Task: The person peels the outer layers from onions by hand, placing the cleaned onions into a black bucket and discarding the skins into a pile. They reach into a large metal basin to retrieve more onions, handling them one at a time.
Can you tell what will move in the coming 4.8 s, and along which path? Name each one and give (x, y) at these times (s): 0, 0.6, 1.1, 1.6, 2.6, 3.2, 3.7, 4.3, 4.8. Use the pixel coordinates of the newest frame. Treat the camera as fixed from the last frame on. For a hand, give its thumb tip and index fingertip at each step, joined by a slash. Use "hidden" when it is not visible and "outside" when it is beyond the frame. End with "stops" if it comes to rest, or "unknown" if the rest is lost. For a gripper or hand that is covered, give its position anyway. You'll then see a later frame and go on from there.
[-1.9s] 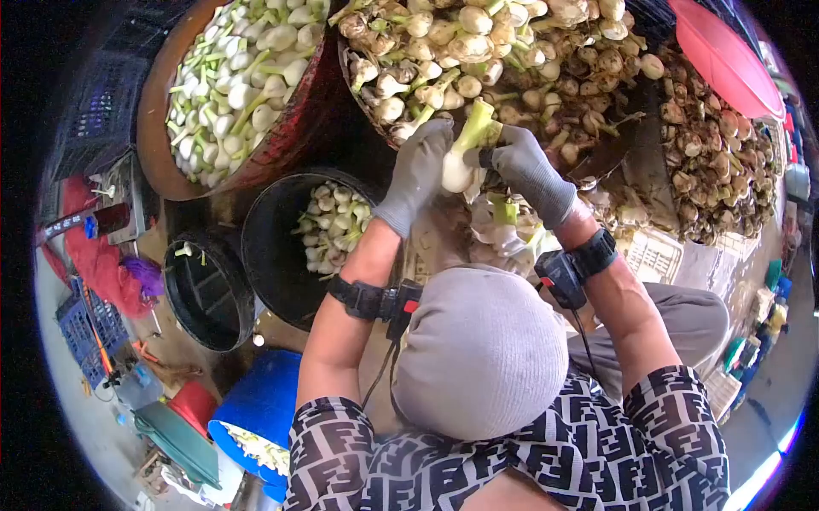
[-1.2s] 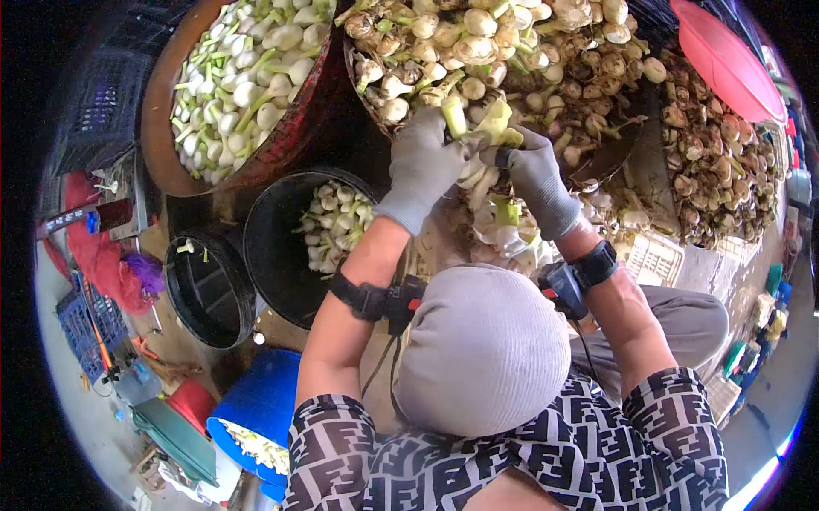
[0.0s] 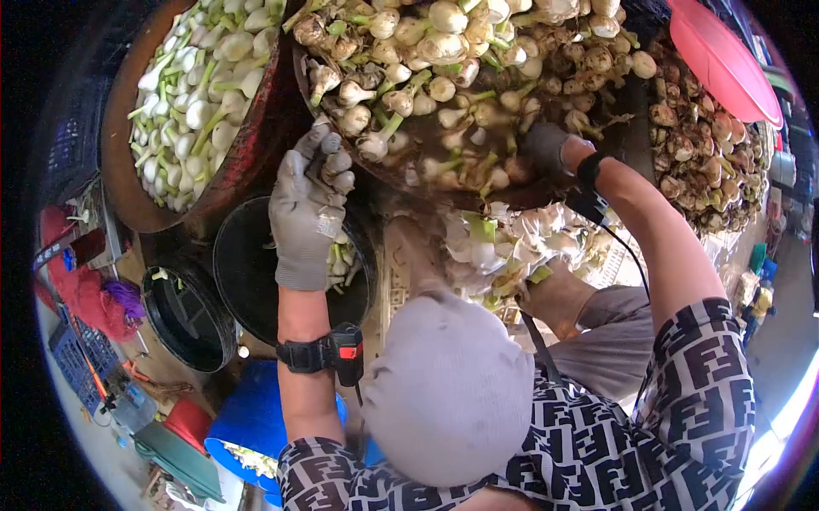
large pinkish onion with green stalk: hidden (452, 160) (446, 165) (431, 144) (465, 153) (465, 153) hidden hidden hidden
cream onion with green stalk: hidden hidden hidden hidden hidden hidden (480, 153) (457, 175) (447, 174)
left hand: (288, 151)/(324, 129) (461, 211)/(438, 143) (463, 214)/(436, 153) (403, 146)/(420, 131) (404, 140)/(418, 146) (394, 139)/(411, 139) (476, 188)/(441, 113) (467, 200)/(449, 130) (461, 192)/(435, 137)
right hand: (534, 160)/(528, 150) (503, 161)/(487, 168) (474, 188)/(472, 188) (474, 174)/(466, 161) (570, 289)/(558, 267) (498, 144)/(496, 137) (506, 137)/(503, 140) (479, 169)/(473, 179) (468, 187)/(467, 175)

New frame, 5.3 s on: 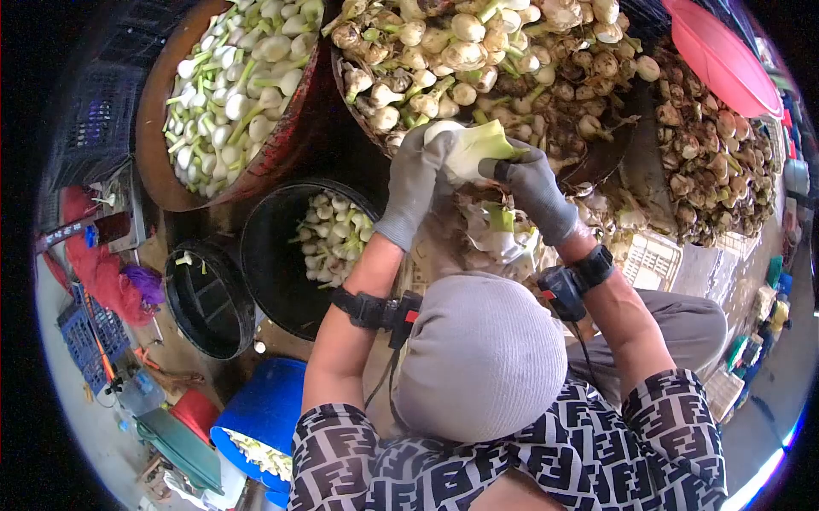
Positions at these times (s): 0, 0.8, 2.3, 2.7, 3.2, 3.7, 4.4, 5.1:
large pinkish onion with green stalk: hidden hidden (426, 113) (262, 69) hidden hidden hidden hidden
tan onion with green stalk: hidden hidden hidden hidden (474, 156) (463, 168) (453, 149) (457, 169)
left hand: (440, 132)/(450, 134) (440, 115)/(451, 120) (382, 88)/(439, 92) (262, 96)/(320, 59) (476, 176)/(463, 114) (478, 190)/(453, 137) (450, 128)/(427, 120) (429, 160)/(440, 134)
right hand: (483, 162)/(477, 149) (530, 185)/(529, 165) (486, 110)/(475, 79) (511, 169)/(501, 163) (498, 147)/(490, 132) (482, 156)/(479, 157) (501, 166)/(495, 159) (581, 213)/(595, 201)

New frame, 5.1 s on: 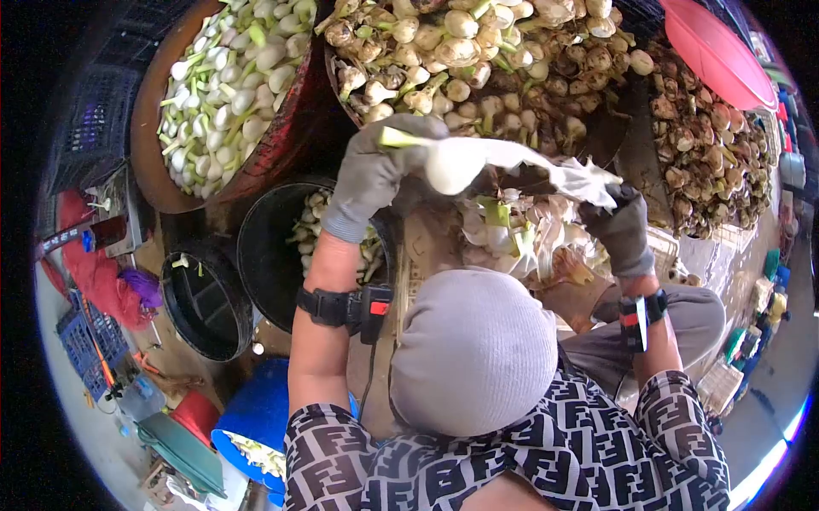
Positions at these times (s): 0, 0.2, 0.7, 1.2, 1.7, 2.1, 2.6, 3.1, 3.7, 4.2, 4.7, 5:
tan onion with green stalk: (452, 164) (379, 110) (449, 147) hidden hidden hidden hidden hidden hidden hidden hidden hidden
round cream onion with green stalk: hidden hidden hidden hidden (512, 133) (473, 147) (472, 154) (454, 152) (458, 145) (395, 135) (375, 178) hidden
left hand: (424, 154)/(434, 128) (328, 112)/(343, 91) (411, 126)/(425, 119) (265, 94)/(276, 88) (427, 121)/(412, 101) (471, 173)/(470, 119) (479, 174)/(468, 125) (438, 120)/(456, 128) (447, 124)/(434, 126) (360, 130)/(388, 125) (375, 183)/(362, 165) (302, 247)/(297, 250)
right hand: (577, 206)/(590, 193) (577, 266)/(574, 254) (489, 160)/(482, 147) (550, 144)/(545, 130) (533, 140)/(529, 134) (498, 140)/(488, 144) (495, 146)/(487, 147) (487, 166)/(478, 146) (493, 174)/(484, 167) (563, 232)/(564, 232) (495, 140)/(488, 131) (486, 150)/(479, 144)

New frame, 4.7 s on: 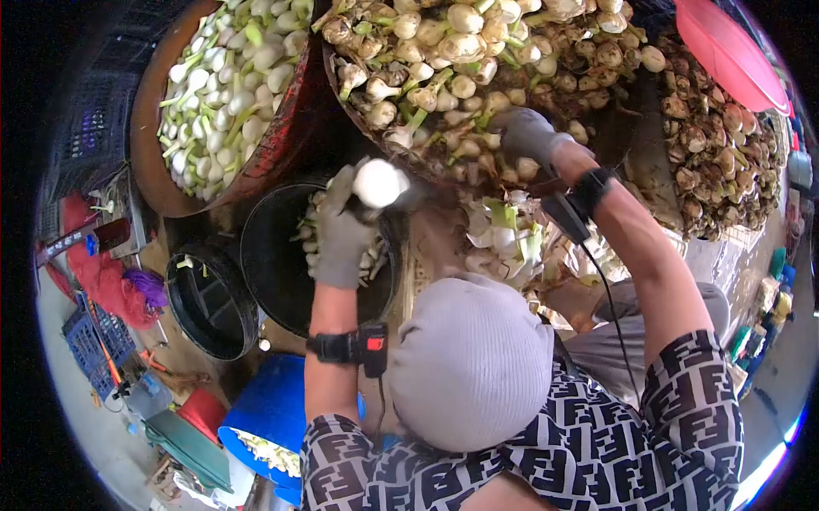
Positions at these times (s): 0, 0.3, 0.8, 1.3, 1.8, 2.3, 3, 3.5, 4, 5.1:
small onion with short stalk: hidden hidden (459, 149) (447, 156) (447, 158) (419, 132) (440, 151) (430, 153) (440, 147) (359, 197)
left hand: (376, 188)/(362, 169) (304, 251)/(300, 253) (462, 165)/(451, 127) (448, 171)/(442, 137) (446, 169)/(442, 140) (397, 117)/(422, 117) (418, 126)/(436, 124) (407, 126)/(432, 137) (423, 146)/(421, 133) (339, 197)/(346, 187)
right hand: (502, 140)/(494, 130) (492, 148)/(485, 142) (475, 143)/(475, 142) (463, 157)/(465, 153) (460, 170)/(460, 159) (457, 171)/(449, 160) (472, 160)/(461, 141) (470, 171)/(466, 158) (481, 162)/(477, 153) (530, 224)/(520, 212)

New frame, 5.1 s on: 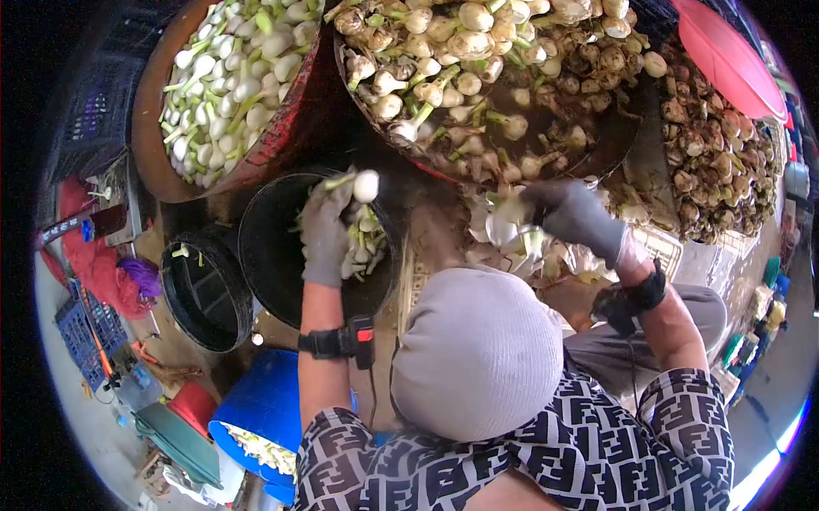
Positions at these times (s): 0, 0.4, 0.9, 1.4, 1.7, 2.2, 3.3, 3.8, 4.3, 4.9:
small cream onion: hidden hidden (465, 145) (470, 148) (475, 140) (573, 83) (661, 233) (599, 230) (476, 195) hidden
left hand: (345, 184)/(351, 175) (347, 217)/(346, 211) (459, 166)/(462, 120) (474, 170)/(467, 130) (476, 161)/(472, 113) (603, 110)/(618, 57) (662, 155)/(642, 141) (550, 164)/(546, 159) (456, 163)/(474, 165) (509, 167)/(476, 145)
right hand: (534, 217)/(524, 205) (477, 144)/(468, 134) (491, 145)/(479, 143) (485, 141)/(481, 144) (491, 132)/(483, 129) (590, 82)/(577, 60) (692, 284)/(701, 248) (650, 281)/(650, 290) (556, 260)/(554, 222) (543, 161)/(530, 146)

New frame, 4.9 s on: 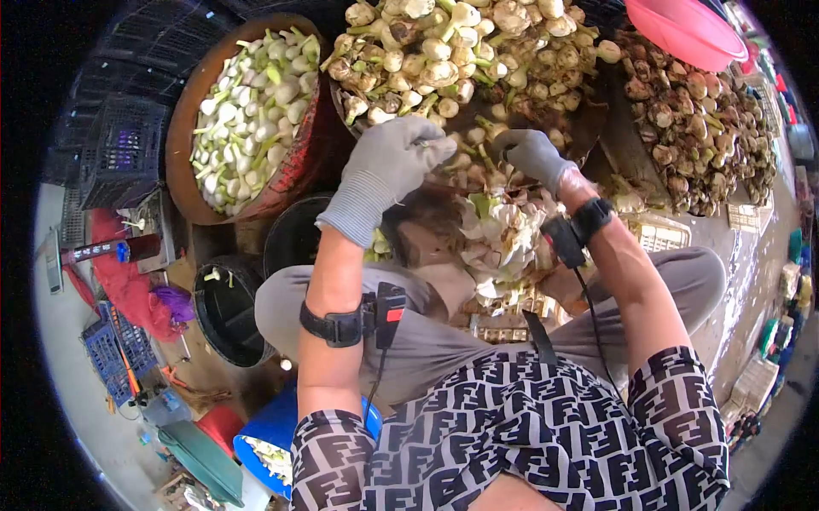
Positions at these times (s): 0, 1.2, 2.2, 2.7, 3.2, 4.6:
small white onion with green stalk: hidden (508, 175) (478, 178) (458, 172) (424, 161) hidden
left hand: (447, 150)/(426, 142) (503, 191)/(499, 157) (461, 160)/(471, 165) (464, 168)/(454, 162) (408, 140)/(422, 130) (476, 185)/(478, 149)
right hand: (508, 156)/(497, 147) (523, 166)/(519, 170) (497, 183)/(489, 167) (492, 175)/(484, 162) (531, 246)/(521, 231) (496, 164)/(492, 166)

